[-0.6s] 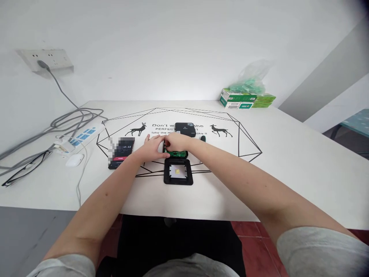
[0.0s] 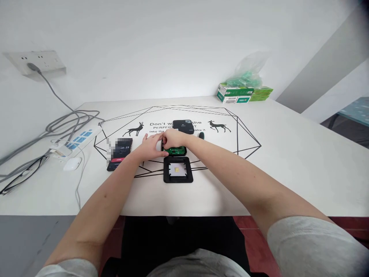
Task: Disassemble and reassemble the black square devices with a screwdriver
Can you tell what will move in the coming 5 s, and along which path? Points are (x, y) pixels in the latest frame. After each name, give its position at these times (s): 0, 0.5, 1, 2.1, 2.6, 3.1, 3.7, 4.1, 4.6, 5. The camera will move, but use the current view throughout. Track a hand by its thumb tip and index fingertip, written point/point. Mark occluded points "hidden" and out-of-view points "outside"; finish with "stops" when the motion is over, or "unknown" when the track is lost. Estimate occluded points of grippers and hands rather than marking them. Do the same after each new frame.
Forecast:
green circuit board: (176, 149) (175, 142) (176, 134) (198, 143) (205, 145) stops
green and black screwdriver: (201, 136) (201, 136) (212, 136) (212, 135) (217, 130) hidden (182, 155) (184, 154) (182, 154) (175, 149)
left hand: (168, 154)/(166, 134) (163, 142)/(169, 138) (163, 138)/(167, 132) (168, 151)/(166, 141) (172, 185)/(167, 169) (177, 176)/(172, 165) (178, 176)/(175, 162) (177, 176)/(174, 163) (177, 176)/(177, 160) (178, 176)/(179, 148)
right hand: (168, 148)/(166, 147) (180, 129)/(177, 131) (200, 129)/(198, 132) (202, 141)/(205, 139) (217, 104)/(210, 119) (182, 119)/(180, 131) (173, 120)/(173, 133) (173, 120)/(173, 133) (172, 121)/(172, 133) (163, 131)/(171, 130)

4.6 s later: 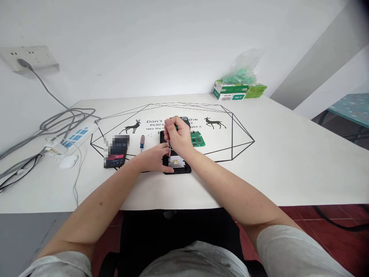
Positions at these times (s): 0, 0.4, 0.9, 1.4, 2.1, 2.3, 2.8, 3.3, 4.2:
left hand: (174, 171)/(174, 157) (174, 171)/(175, 144) stops
right hand: (167, 117)/(168, 130) (159, 127)/(166, 126) (173, 121)/(166, 127) (173, 122)/(167, 126) (170, 127)/(165, 128) (170, 126)/(166, 128) (167, 129)/(167, 127) (167, 129)/(168, 125) (163, 134)/(168, 127)

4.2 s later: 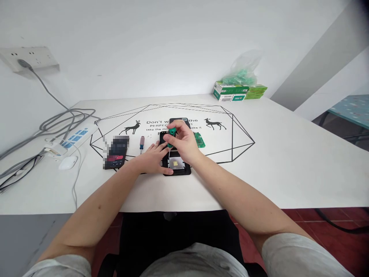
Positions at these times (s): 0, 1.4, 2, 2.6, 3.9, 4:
green and black screwdriver: (171, 138) (176, 132) (180, 129) (173, 135) (170, 148) (170, 147)
left hand: (174, 173)/(173, 148) (172, 165)/(170, 145) (154, 147)/(154, 149) (152, 142)/(152, 136) (170, 173)/(172, 157) (170, 173)/(172, 156)
right hand: (163, 136)/(168, 128) (171, 128)/(177, 115) (175, 125)/(182, 115) (168, 132)/(172, 121) (171, 139)/(163, 140) (172, 139)/(165, 138)

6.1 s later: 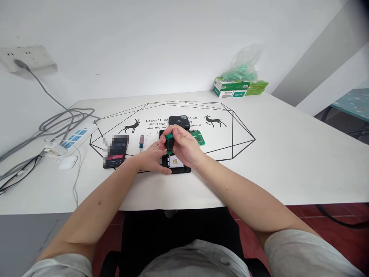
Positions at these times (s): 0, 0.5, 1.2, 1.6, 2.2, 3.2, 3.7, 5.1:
green and black screwdriver: (170, 145) (170, 144) (169, 143) (169, 143) (170, 143) (176, 133) (186, 124) (181, 133)
left hand: (172, 174)/(173, 153) (172, 174)/(174, 153) (171, 174)/(174, 153) (172, 174)/(175, 152) (172, 174)/(177, 150) (172, 168)/(174, 154) (154, 140)/(155, 143) (169, 165)/(165, 160)
right hand: (172, 130)/(164, 135) (169, 134)/(166, 133) (173, 127)/(164, 132) (172, 129)/(164, 130) (172, 128)/(165, 130) (170, 129)/(175, 117) (181, 121)/(188, 111) (176, 130)/(177, 121)

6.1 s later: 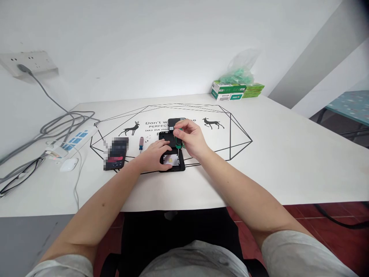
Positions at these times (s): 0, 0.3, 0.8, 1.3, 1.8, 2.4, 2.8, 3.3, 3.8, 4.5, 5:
right hand: (172, 132)/(176, 130) (181, 126)/(175, 132) (183, 124)/(178, 129) (179, 127)/(175, 131) (178, 129)/(176, 129) (177, 132)/(174, 130) (175, 130)/(176, 129) (176, 127)/(176, 128) (177, 128)/(177, 129) (177, 124)/(174, 121) (172, 129)/(174, 118)

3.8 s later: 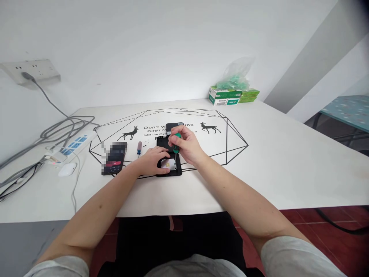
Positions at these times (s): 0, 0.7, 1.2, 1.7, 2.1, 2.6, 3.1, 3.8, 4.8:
green and black screwdriver: (176, 145) (177, 142) (175, 141) (179, 134) (195, 131) (209, 138) stops
silver metal plate with yellow pad: (169, 164) (169, 164) (169, 164) (169, 164) (169, 164) (169, 164) (169, 164) (187, 162) (189, 162)
left hand: (168, 171)/(170, 160) (168, 170)/(170, 160) (168, 171)/(170, 159) (169, 158)/(166, 161) (147, 145)/(150, 146) (144, 144)/(145, 141) (163, 172)/(164, 150) (163, 169)/(164, 150) (163, 163)/(162, 157)
right hand: (172, 134)/(174, 134) (173, 130)/(171, 127) (168, 135)/(171, 123) (174, 127)/(178, 119) (191, 125)/(191, 122) (206, 135)/(207, 135) (169, 162)/(167, 159) (189, 167)/(185, 163) (189, 152)/(188, 155)

